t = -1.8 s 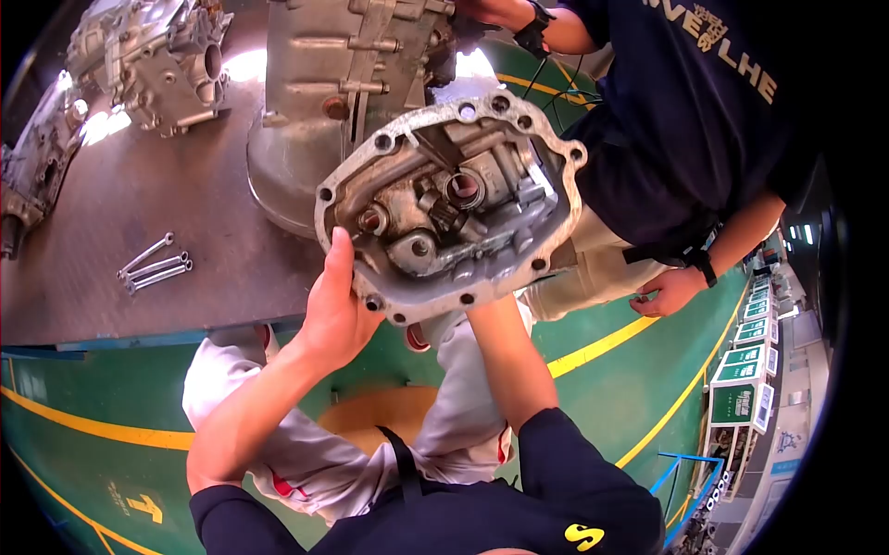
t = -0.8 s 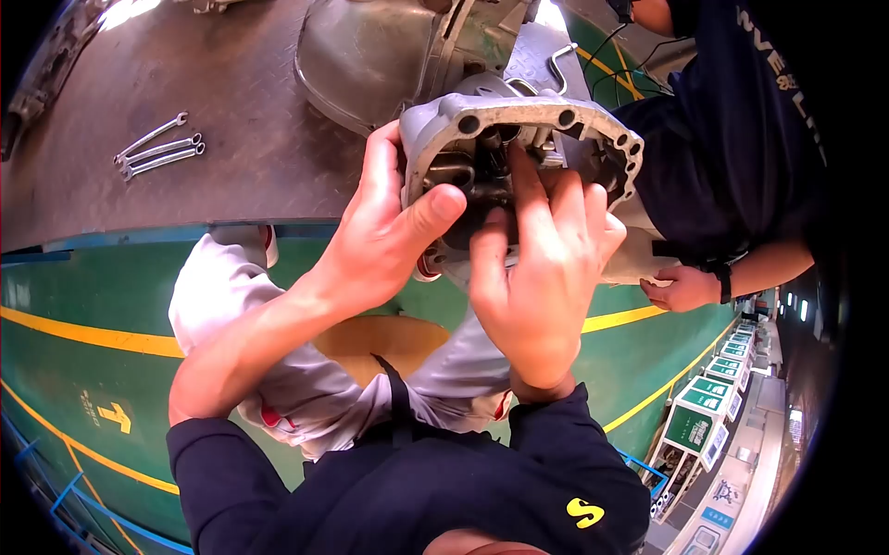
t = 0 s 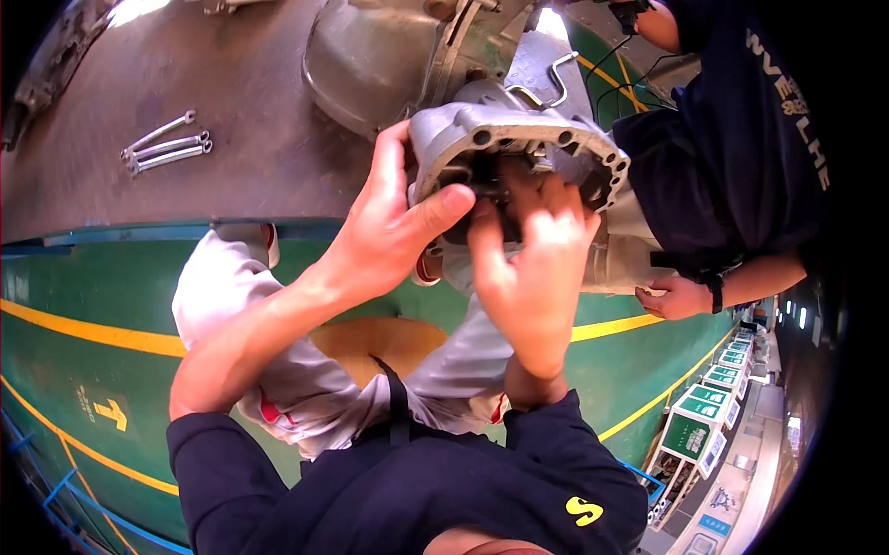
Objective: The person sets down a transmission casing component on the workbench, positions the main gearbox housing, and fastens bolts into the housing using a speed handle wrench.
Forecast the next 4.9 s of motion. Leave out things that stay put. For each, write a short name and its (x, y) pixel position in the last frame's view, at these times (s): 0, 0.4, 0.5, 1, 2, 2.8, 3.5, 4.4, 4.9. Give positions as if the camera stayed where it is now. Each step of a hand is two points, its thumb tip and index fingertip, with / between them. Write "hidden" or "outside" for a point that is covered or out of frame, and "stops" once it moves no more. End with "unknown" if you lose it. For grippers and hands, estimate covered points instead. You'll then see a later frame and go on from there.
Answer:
small open aluminium transmission cover: (511, 164) (435, 150) (346, 121) (186, 37) (189, 50) (203, 56) (197, 47) stops
main gearbox housing with protruding shafts: (410, 44) (410, 44) (410, 44) (410, 44) (410, 44) (410, 44) (410, 44) (410, 44) (507, 27)
left hand: (468, 196)/(438, 129) (276, 143)/(317, 105) (171, 141)/(233, 86) (113, 71)/(143, 52) (143, 63)/(143, 67) (175, 60)/(141, 77) (182, 57)/(140, 48) unknown
right hand: (484, 214)/(506, 167) (651, 243)/(669, 242) (628, 196)/(641, 182) (534, 135)/(544, 121) (514, 155)/(518, 143) (510, 163)/(513, 151) (511, 170)/(513, 154) (497, 123)/(509, 111) (519, 110)/(471, 120)

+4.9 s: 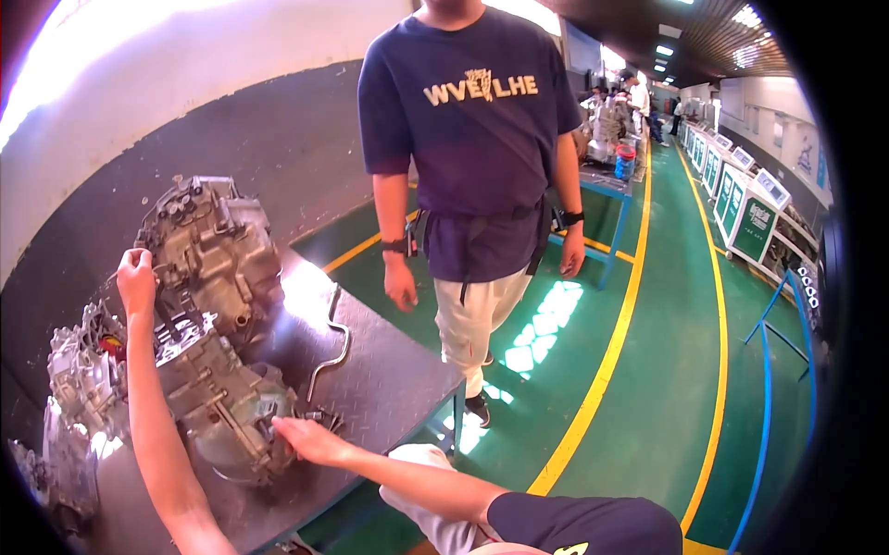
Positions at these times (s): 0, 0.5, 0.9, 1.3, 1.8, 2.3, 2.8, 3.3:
main gearbox housing with protruding shafts: (222, 402) (219, 402) (220, 396) (211, 408) (206, 454) (224, 463) (243, 432) (238, 429)
left hand: (145, 251)/(146, 251) (147, 251)/(151, 251) (145, 239)/(151, 240) (82, 292)/(92, 302) (74, 506)/(83, 511) (152, 552)/(156, 553) (176, 524)/(179, 521) (187, 543)/(191, 543)
right hand: (274, 420)/(278, 438) (258, 428)/(263, 450) (262, 419)/(263, 435) (279, 415)/(281, 431) (249, 438)/(263, 459) (237, 480)/(252, 495) (268, 428)/(279, 445) (273, 428)/(281, 444)

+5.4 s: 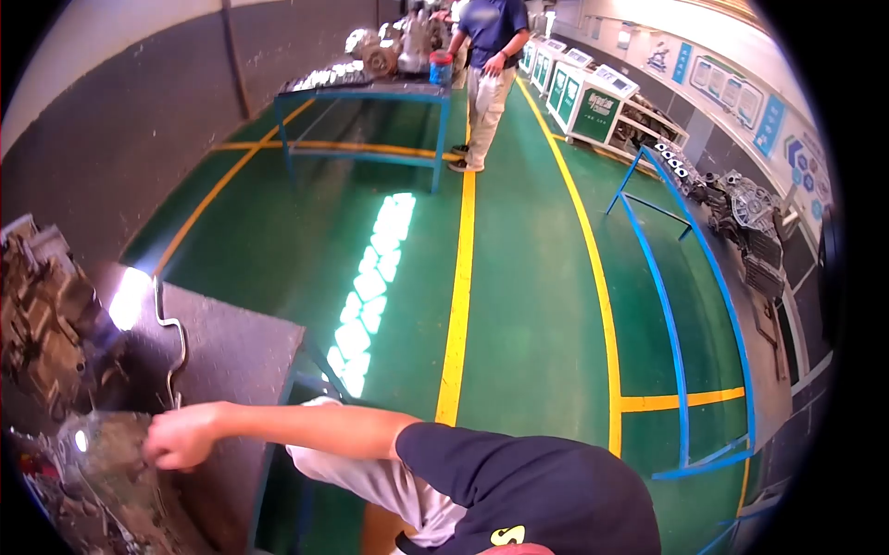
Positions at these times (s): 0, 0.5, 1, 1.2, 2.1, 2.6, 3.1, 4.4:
main gearbox housing with protruding shafts: (111, 486) (133, 489) (127, 491) (124, 492) (127, 491) (126, 486) (129, 493) (132, 495)
left hand: outside/(126, 554) outside outside outside outside outside outside (221, 524)/(162, 514)
right hand: (150, 480)/(159, 481) (177, 397)/(174, 388) (176, 385)/(176, 387) (180, 391)/(179, 390) (178, 396)/(175, 402) (188, 392)/(182, 396) (200, 390)/(190, 392) (42, 366)/(47, 351)

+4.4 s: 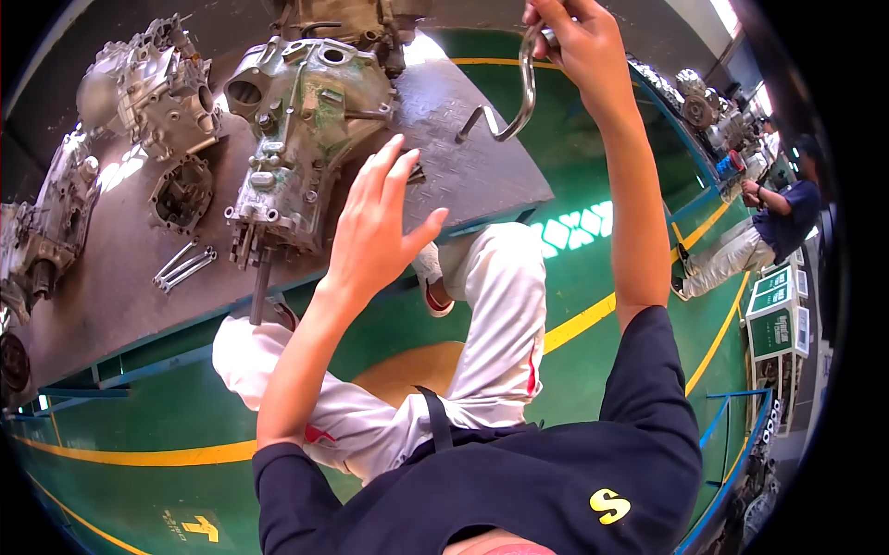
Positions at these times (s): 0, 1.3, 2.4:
chrome speed handle wrench: (525, 97) (341, 525) (209, 545)
left hand: (436, 213)/(413, 151) outside/(425, 543) (131, 533)/(150, 539)
right hand: outside (425, 435)/(438, 428) (498, 452)/(509, 444)

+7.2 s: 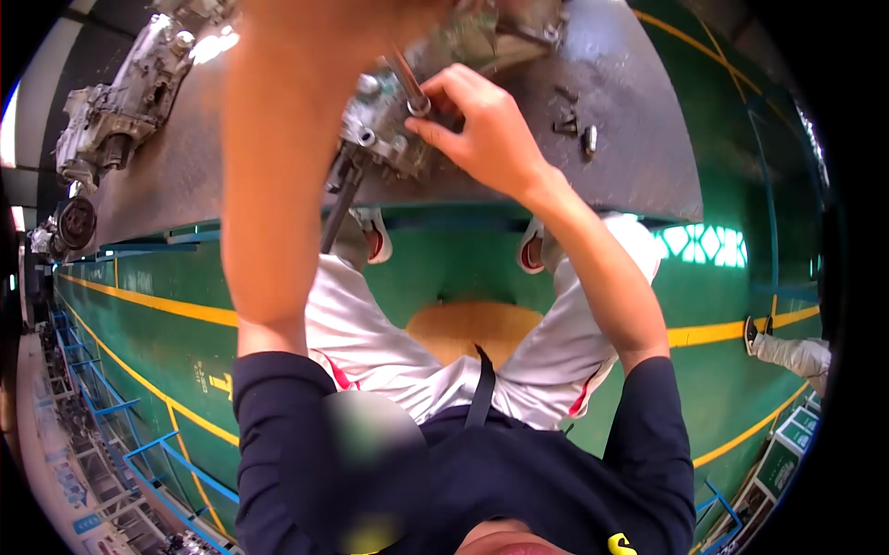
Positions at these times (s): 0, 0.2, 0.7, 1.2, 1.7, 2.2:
chrome speed handle wrench: hidden hidden (253, 23) outside outside (459, 4)

